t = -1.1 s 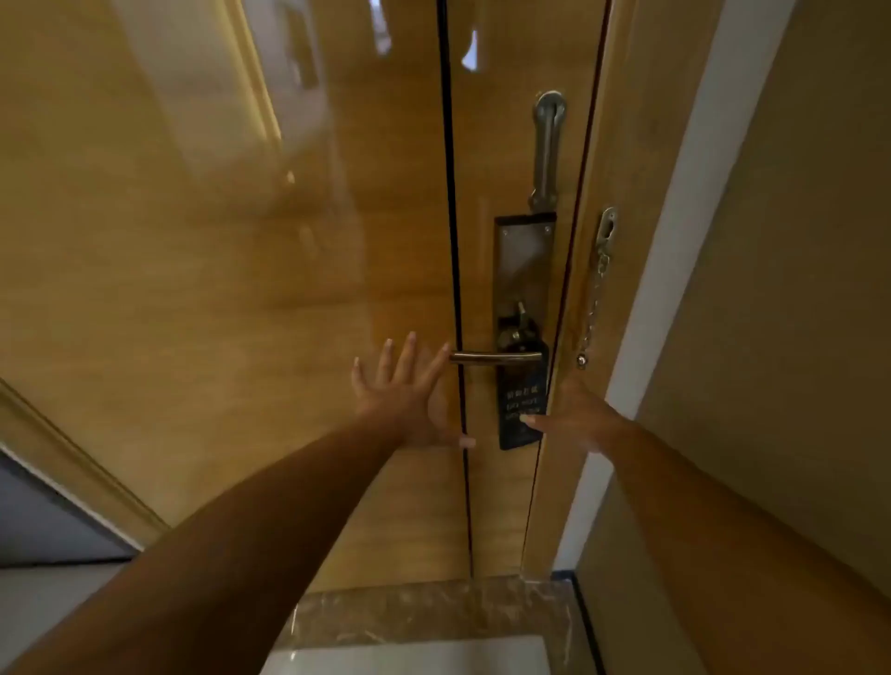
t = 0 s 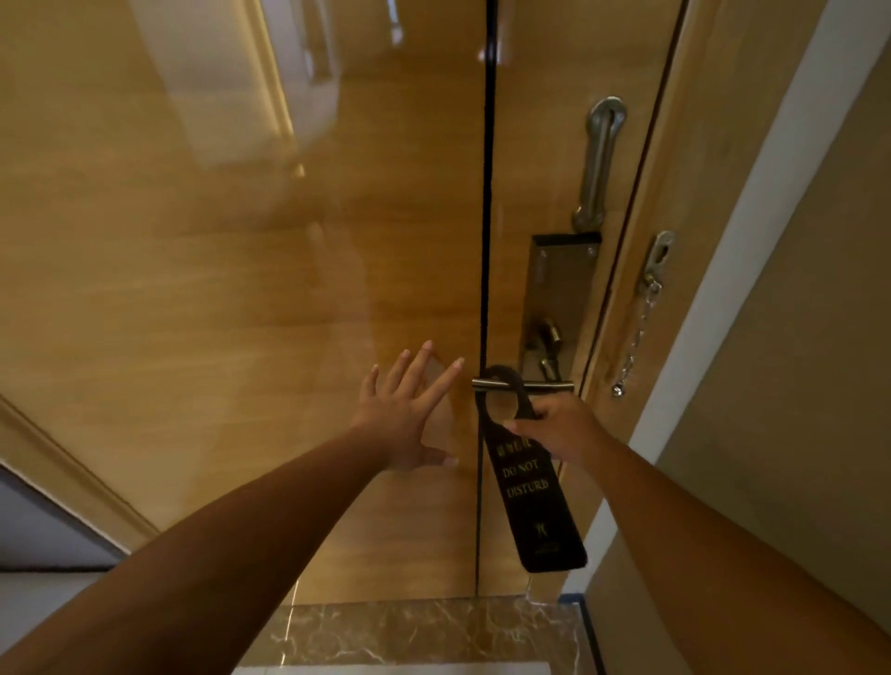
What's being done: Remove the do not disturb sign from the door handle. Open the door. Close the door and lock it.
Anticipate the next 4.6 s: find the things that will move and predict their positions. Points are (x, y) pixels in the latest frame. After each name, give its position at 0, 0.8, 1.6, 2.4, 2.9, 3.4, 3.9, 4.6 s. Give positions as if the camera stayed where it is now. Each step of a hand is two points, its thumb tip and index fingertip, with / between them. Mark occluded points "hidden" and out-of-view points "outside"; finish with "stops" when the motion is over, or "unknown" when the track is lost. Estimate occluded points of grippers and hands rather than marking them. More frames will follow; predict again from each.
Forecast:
black do not disturb sign: (529, 480) (648, 563) (622, 523) outside hidden outside outside hidden
wooden door: (334, 292) (334, 292) (415, 323) (264, 487) hidden hidden hidden hidden
metal lever door handle: (523, 385) (527, 390) (518, 428) (455, 590) outside stops
left hand: (458, 460)/(457, 359) (524, 397)/(516, 393) (544, 443)/(537, 447) outside unknown
right hand: (504, 423)/(511, 430) (641, 526)/(647, 522) (650, 487)/(631, 484) outside outside outside outside unknown

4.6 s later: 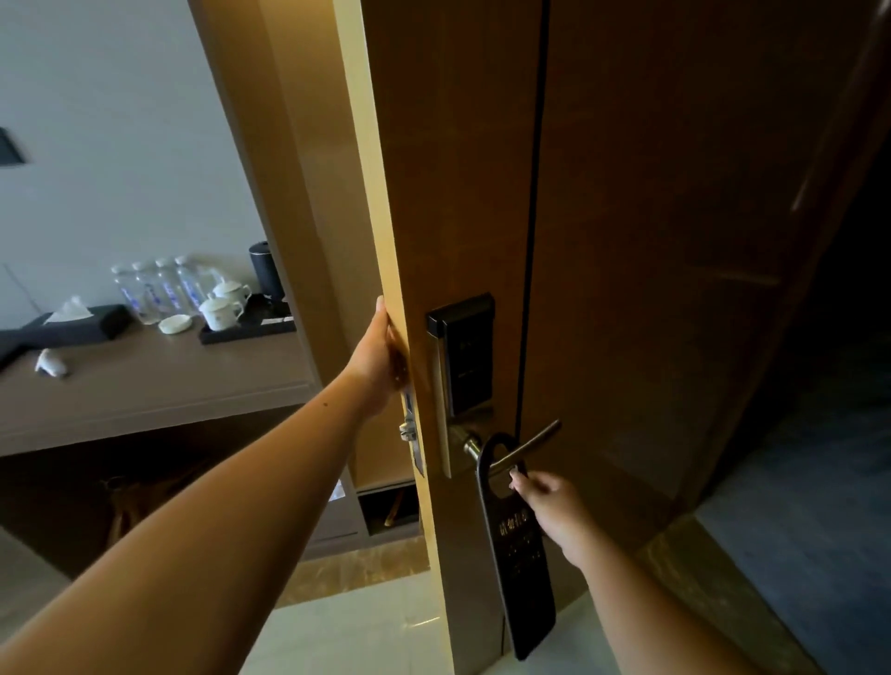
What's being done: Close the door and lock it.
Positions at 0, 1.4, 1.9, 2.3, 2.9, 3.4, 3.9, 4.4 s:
black do not disturb sign: (518, 550) (609, 650) hidden hidden hidden hidden hidden hidden
wooden door: (571, 306) (788, 327) outside outside outside outside outside outside
metal lever door handle: (592, 486) (592, 486) (728, 579) (854, 655) outside outside outside outside
left hand: (388, 294)/(425, 322) (568, 425)/(595, 409) (681, 580)/(744, 594) outside outside outside outside outside
right hand: (509, 472)/(504, 488) (762, 497)/(775, 476) outside outside outside outside outside outside

